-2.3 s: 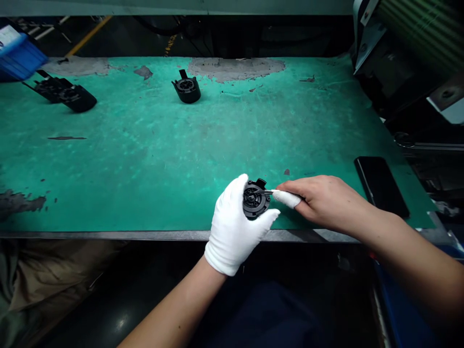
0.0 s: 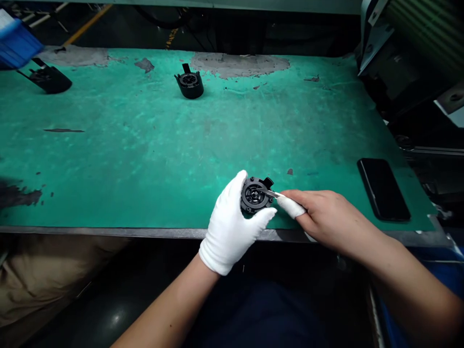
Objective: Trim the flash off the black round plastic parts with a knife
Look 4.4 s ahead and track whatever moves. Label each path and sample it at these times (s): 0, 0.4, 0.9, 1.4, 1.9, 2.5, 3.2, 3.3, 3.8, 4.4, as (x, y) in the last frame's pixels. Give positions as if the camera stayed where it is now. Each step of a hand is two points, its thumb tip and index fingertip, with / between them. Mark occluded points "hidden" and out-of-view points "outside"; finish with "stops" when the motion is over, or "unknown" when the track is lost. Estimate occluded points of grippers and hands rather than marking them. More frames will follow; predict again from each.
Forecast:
trimming knife with cream handle: (283, 198) (284, 196) (285, 195) (287, 205) (287, 199) (281, 198) (287, 205) stops
left hand: (271, 210)/(244, 173) (273, 210)/(246, 173) (272, 210)/(246, 173) (275, 212)/(248, 176) (276, 211)/(251, 178) (275, 205)/(258, 183) (282, 206)/(251, 174) (284, 206)/(254, 175) (284, 205)/(258, 180) (282, 205)/(262, 186)
right hand: (293, 208)/(276, 200) (290, 203)/(277, 197) (293, 202)/(279, 197) (295, 216)/(280, 219) (293, 207)/(278, 200) (287, 204)/(278, 195) (296, 211)/(282, 204) (299, 216)/(284, 206) (300, 217)/(286, 204) (300, 218)/(285, 202)

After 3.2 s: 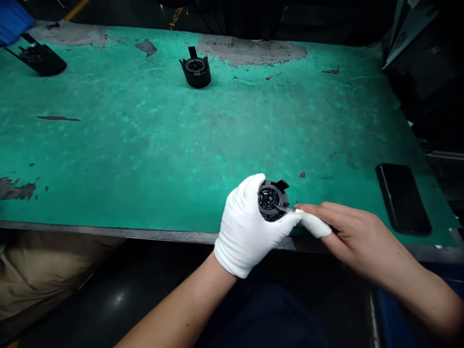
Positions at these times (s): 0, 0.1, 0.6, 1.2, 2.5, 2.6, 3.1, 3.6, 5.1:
black round plastic part: (271, 200) (270, 200) (271, 202) (273, 204) (273, 210) (272, 208) (271, 206) (272, 206) (275, 215)
trimming knife with cream handle: (300, 213) (300, 215) (301, 214) (300, 214) (310, 222) (307, 220) (303, 212) (304, 216) (300, 230)
left hand: (297, 216)/(263, 177) (299, 216)/(266, 179) (300, 215)/(271, 185) (297, 214)/(275, 192) (282, 236)/(283, 186) (283, 239)/(284, 186) (282, 241)/(286, 186) (284, 234)/(287, 187) (301, 238)/(277, 195)
right hand: (311, 220)/(294, 210) (313, 226)/(296, 213) (314, 226)/(298, 211) (313, 228)/(297, 209) (317, 227)/(300, 215) (316, 225)/(298, 216) (315, 212)/(294, 210) (316, 219)/(296, 210) (314, 245)/(286, 227)

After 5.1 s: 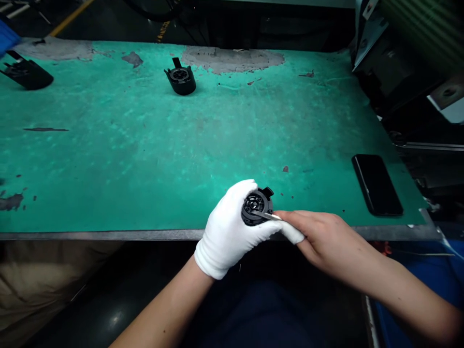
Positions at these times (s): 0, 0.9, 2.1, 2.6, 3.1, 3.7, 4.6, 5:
black round plastic part: (257, 207) (232, 196) (251, 205) (251, 206) (253, 204) (253, 207) (252, 205) (252, 203)
trimming knife with cream handle: (282, 220) (302, 217) (280, 200) (279, 199) (277, 198) (276, 206) (272, 204) (272, 199)
left hand: (280, 226)/(257, 188) (219, 191)/(210, 165) (260, 215)/(250, 183) (260, 215)/(252, 185) (263, 214)/(253, 184) (260, 213)/(257, 194) (261, 212)/(255, 194) (259, 209)/(254, 186)
right hand: (295, 233)/(270, 218) (313, 227)/(289, 220) (288, 203)/(273, 198) (285, 202)/(273, 198) (285, 203)/(273, 195) (284, 214)/(270, 200) (280, 212)/(267, 200) (282, 206)/(267, 193)

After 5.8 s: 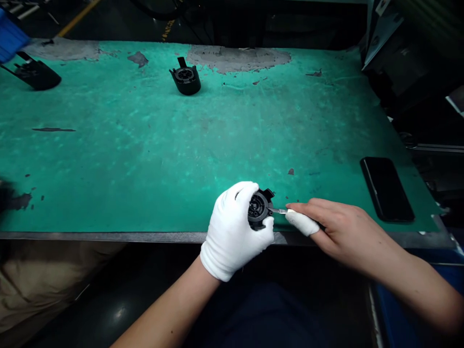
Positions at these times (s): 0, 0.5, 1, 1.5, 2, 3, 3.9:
trimming knife with cream handle: (293, 213) (284, 204) (281, 204) (290, 216) (287, 214) (282, 218) (310, 216)
left hand: (264, 217)/(261, 189) (265, 217)/(262, 188) (268, 216)/(258, 185) (257, 217)/(258, 182) (257, 216)/(262, 182) (257, 219)/(271, 190) (264, 216)/(276, 186)
right hand: (301, 220)/(287, 211) (296, 213)/(278, 198) (291, 211)/(277, 201) (305, 227)/(280, 211) (303, 227)/(277, 213) (295, 226)/(274, 223) (298, 217)/(288, 217)

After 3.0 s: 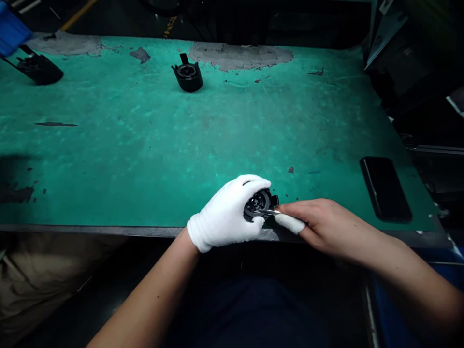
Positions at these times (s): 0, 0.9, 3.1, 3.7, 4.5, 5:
trimming knife with cream handle: (281, 214) (309, 212) (306, 203) (305, 208) stops
left hand: (257, 214)/(272, 185) (263, 212)/(277, 182) (269, 204)/(275, 178) (275, 220)/(258, 162) (274, 219)/(261, 167) (274, 219)/(263, 168)
right hand: (294, 222)/(274, 219) (297, 212)/(288, 213) (295, 207)/(286, 197) (296, 213)/(288, 201) stops

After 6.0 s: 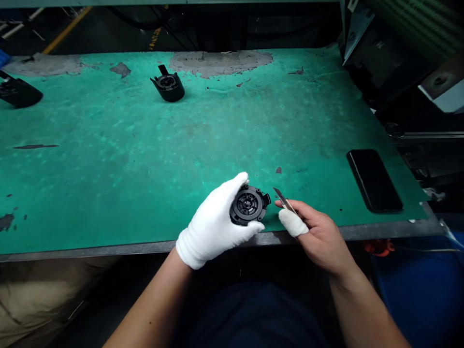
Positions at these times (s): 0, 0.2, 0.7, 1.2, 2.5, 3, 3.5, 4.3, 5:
black round plastic part: (248, 205) (248, 205) (248, 206) (248, 206) (248, 200) (249, 202) (249, 199) (235, 203) (235, 203)
trimming knife with cream handle: (292, 210) (292, 210) (292, 210) (292, 210) (269, 260) (256, 273) (311, 242) (270, 209) (273, 206)
left hand: (262, 228)/(245, 176) (262, 228)/(245, 176) (262, 228)/(245, 176) (261, 228)/(245, 177) (262, 216)/(243, 179) (269, 221)/(245, 184) (262, 216)/(243, 184) (256, 218)/(225, 173) (253, 217)/(228, 176)
right hand: (282, 217)/(275, 207) (283, 217)/(276, 207) (282, 216)/(275, 208) (282, 216)/(275, 208) (265, 245)/(254, 246) (246, 253)/(237, 268) (318, 233)/(300, 253) (284, 208)/(267, 200) (285, 200)/(268, 194)

